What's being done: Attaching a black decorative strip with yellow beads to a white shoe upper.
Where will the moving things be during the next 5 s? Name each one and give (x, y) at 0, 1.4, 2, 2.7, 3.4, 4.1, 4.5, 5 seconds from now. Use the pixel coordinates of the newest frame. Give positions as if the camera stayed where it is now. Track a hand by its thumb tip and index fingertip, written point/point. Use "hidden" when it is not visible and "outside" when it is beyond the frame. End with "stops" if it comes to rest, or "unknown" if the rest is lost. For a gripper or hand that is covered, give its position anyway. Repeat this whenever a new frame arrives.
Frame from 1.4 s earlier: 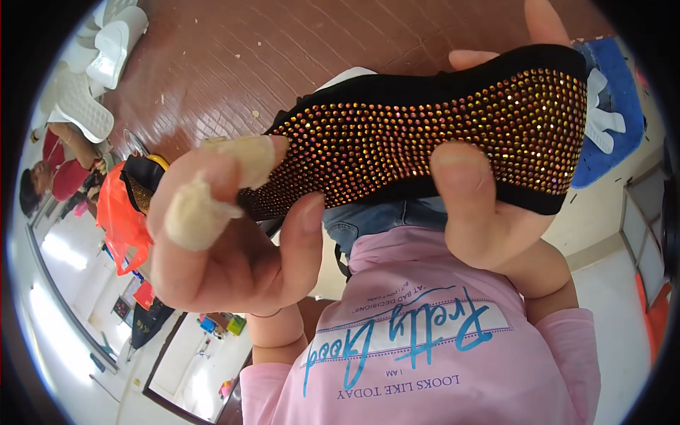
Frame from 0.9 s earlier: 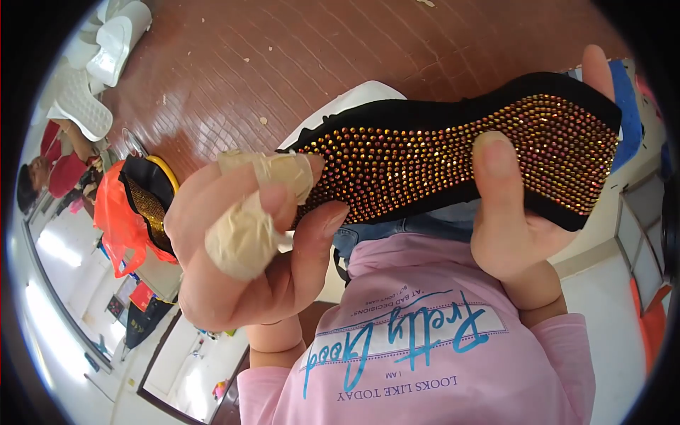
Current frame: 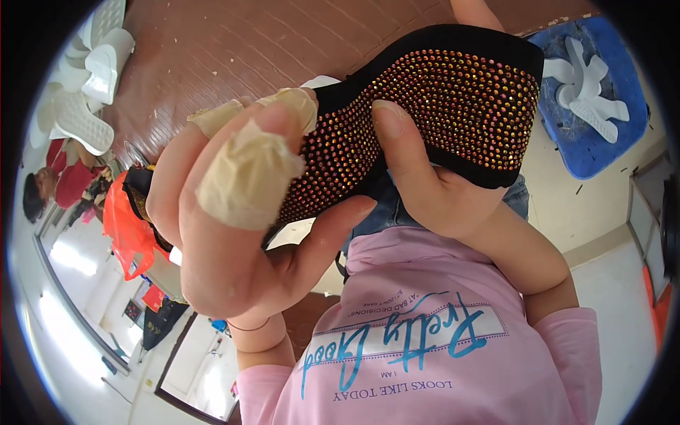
black strip with yellow beads: (377, 133) outside (182, 403) (208, 422) outside (213, 418) (193, 402) (178, 395)
white wedge shoe sole: (321, 83) (141, 407) (155, 383) (189, 397) (190, 416) (183, 398) (168, 394) (163, 380)
left hand: (333, 189)/(275, 91) (201, 374)/(119, 400) (194, 373)/(156, 373) (219, 397)/(194, 400) (218, 399)/(183, 414) (227, 362)/(181, 410) (219, 383)/(173, 407) (246, 408)/(179, 401)

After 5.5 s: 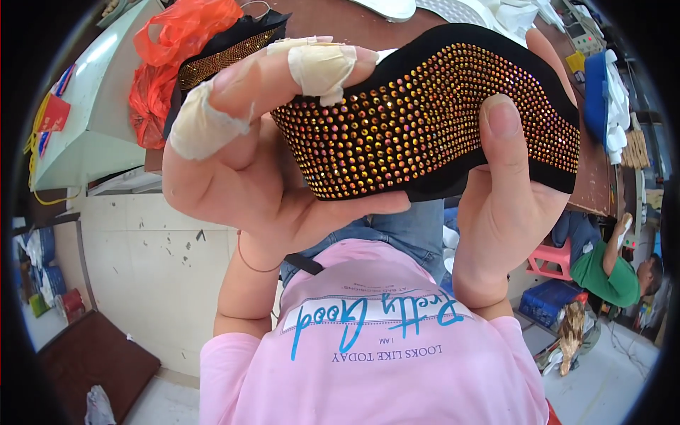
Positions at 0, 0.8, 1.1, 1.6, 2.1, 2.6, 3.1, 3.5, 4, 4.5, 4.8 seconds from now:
black strip with yellow beads: (425, 122) (413, 143) (416, 141) (281, 142) (284, 163) (450, 194) (373, 195) (380, 203) (335, 190) (302, 193) (291, 194)
white wedge shoe sole: (385, 55) (378, 80) (382, 88) (232, 110) (237, 125) (381, 141) (303, 160) (320, 153) (279, 147) hidden hidden
left hand: (406, 222)/(260, 73) (411, 224)/(230, 95) (402, 213)/(186, 124) (363, 263)/(69, 192) (370, 211)/(73, 242) (440, 297)/(91, 300) (399, 328)/(96, 338) (408, 334)/(144, 408) (397, 323)/(118, 387) (342, 292)/(80, 281) (301, 283)/(103, 247)
right hand: (504, 99)/(530, 38) (488, 132)/(526, 50) (489, 136)/(521, 54) (399, 134)/(475, 2) (392, 152)/(465, 12) (491, 168)/(494, 54) (485, 151)/(461, 49) (489, 124)/(455, 48) (400, 125)/(389, 61) (381, 125)/(374, 55) (378, 126)/(369, 57)

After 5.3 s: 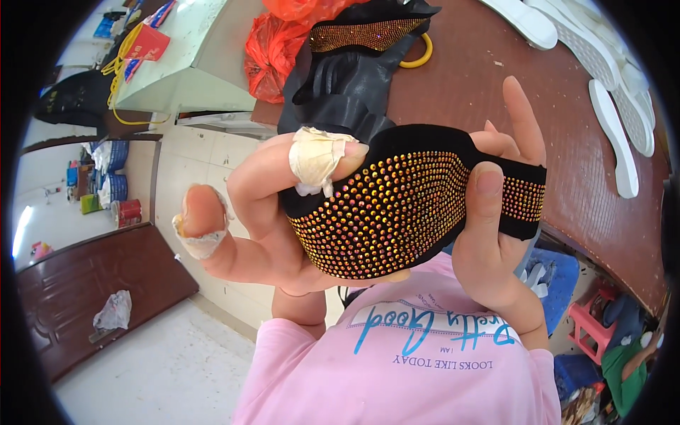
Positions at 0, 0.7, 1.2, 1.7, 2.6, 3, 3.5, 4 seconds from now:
black strip with yellow beads: (398, 205) (539, 162) (497, 163) (575, 186) (662, 183) (659, 253) hidden hidden
white wedge shoe sole: hidden hidden hidden hidden (611, 204) (650, 240) (643, 280) hidden
left hand: (314, 262)/(193, 195) (506, 198)/(449, 85) (463, 183)/(432, 98) (522, 198)/(538, 116) (582, 175)/(587, 168) (625, 186)/(624, 179) (550, 241)/(562, 241) (626, 159)/(624, 143)
right hand: (489, 166)/(504, 86) (572, 169)/(615, 137) (527, 173)/(556, 131) (616, 211)/(632, 164) unknown

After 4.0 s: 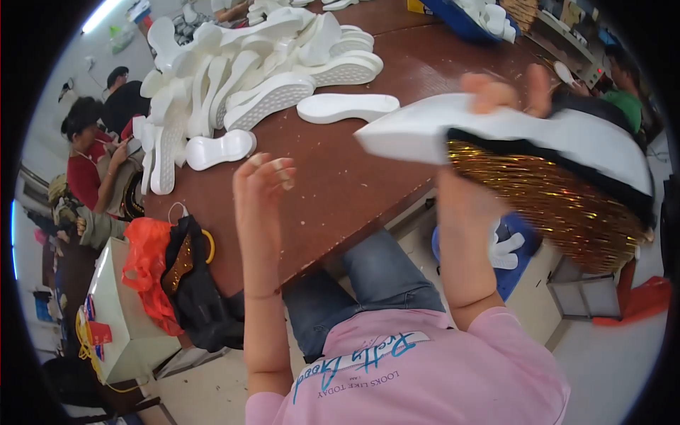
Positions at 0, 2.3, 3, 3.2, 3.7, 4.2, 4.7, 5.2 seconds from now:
black strip with yellow beads: (552, 197) (264, 267) (261, 268) (264, 272) (280, 261) (274, 260) (261, 276) (260, 271)
white wedge shoe sole: (510, 133) (262, 253) (274, 244) (280, 250) (280, 234) (275, 235) (270, 248) (256, 251)
left hand: (265, 175)/(271, 158) (277, 294)/(230, 256) (274, 289)/(215, 276) (276, 288)/(217, 270) (281, 282)/(225, 257) (283, 280)/(224, 260) (275, 287)/(223, 265) (276, 286)/(225, 265)
right hand: (545, 146)/(535, 71) (281, 250)/(275, 224) (276, 246)/(267, 229) (273, 249)/(268, 236) (299, 230)/(295, 212) (285, 224)/(293, 204) (280, 244)/(266, 251) (261, 280)/(256, 226)

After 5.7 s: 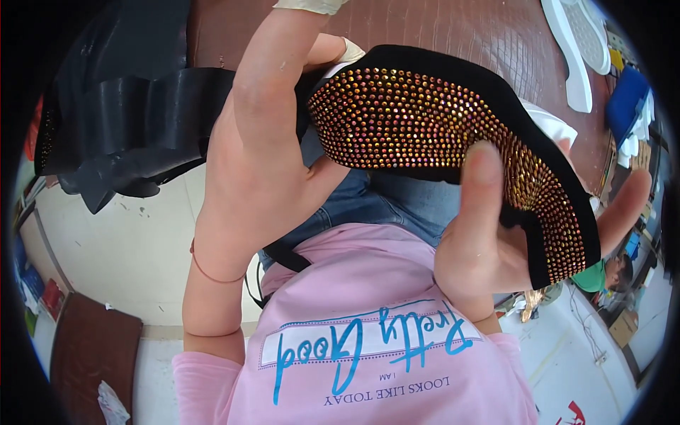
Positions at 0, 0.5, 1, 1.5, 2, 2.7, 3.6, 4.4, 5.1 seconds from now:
black strip with yellow beads: (452, 122) (462, 121) (468, 184) (477, 136) (463, 155) (469, 123) (474, 116) (503, 193) (522, 151)
white wedge shoe sole: (544, 122) (544, 121) (505, 123) (554, 131) (559, 138) (555, 129) (555, 122) (515, 130) (532, 115)
left hand: (348, 126)/outside (341, 130)/(331, 3) (343, 140)/(353, 25) (355, 136)/(345, 15) (354, 136)/(398, 33) (332, 125)/(351, 34) (406, 114)/outside (389, 204)/(507, 175) (428, 175)/(589, 94)
right hand: (485, 159)/(635, 151) (493, 157)/(635, 158) (511, 198)/(664, 219) (481, 191)/(648, 174) (473, 217)/(667, 224) (503, 166)/(618, 124) (511, 154)/(607, 110) (509, 205)/(593, 132) (526, 148)/(581, 97)

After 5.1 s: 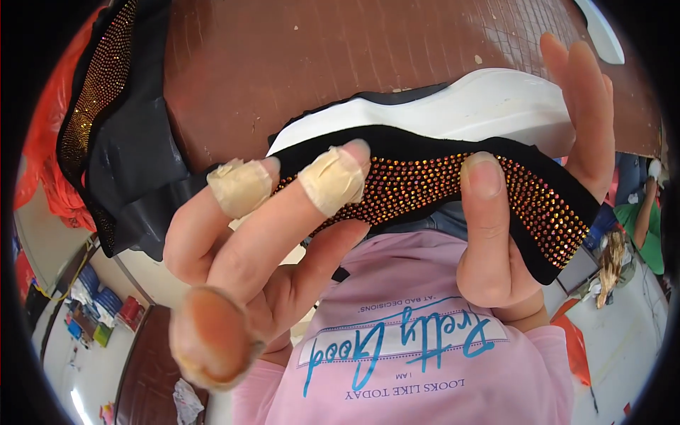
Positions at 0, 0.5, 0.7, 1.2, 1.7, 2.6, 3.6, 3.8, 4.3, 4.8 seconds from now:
black strip with yellow beads: (420, 183) (410, 179) (404, 178) (390, 241) (438, 205) (436, 161) (467, 184) (466, 195) (436, 178) (430, 179)
white wedge shoe sole: (436, 117) (433, 114) (460, 111) (422, 152) (478, 135) (490, 111) (540, 121) (536, 131) (516, 117) (505, 126)
left hand: (348, 220)/(180, 235) (355, 211)/(180, 99) (333, 209)/(175, 99) (295, 213)/(160, 107) (300, 215)/(162, 97) (343, 143)/(172, 63) (363, 192)/outside (377, 200)/outside (397, 231)/(109, 62) (351, 207)/(108, 194)
right hand: (495, 144)/(553, 36) (497, 134)/(527, 35) (505, 124)/(521, 37) (432, 236)/(474, 151) (479, 179)/(505, 137) (468, 134)/(482, 72) (489, 147)/(528, 94) (491, 156)/(539, 101) (478, 136)/(503, 109) (469, 160)/(503, 71)

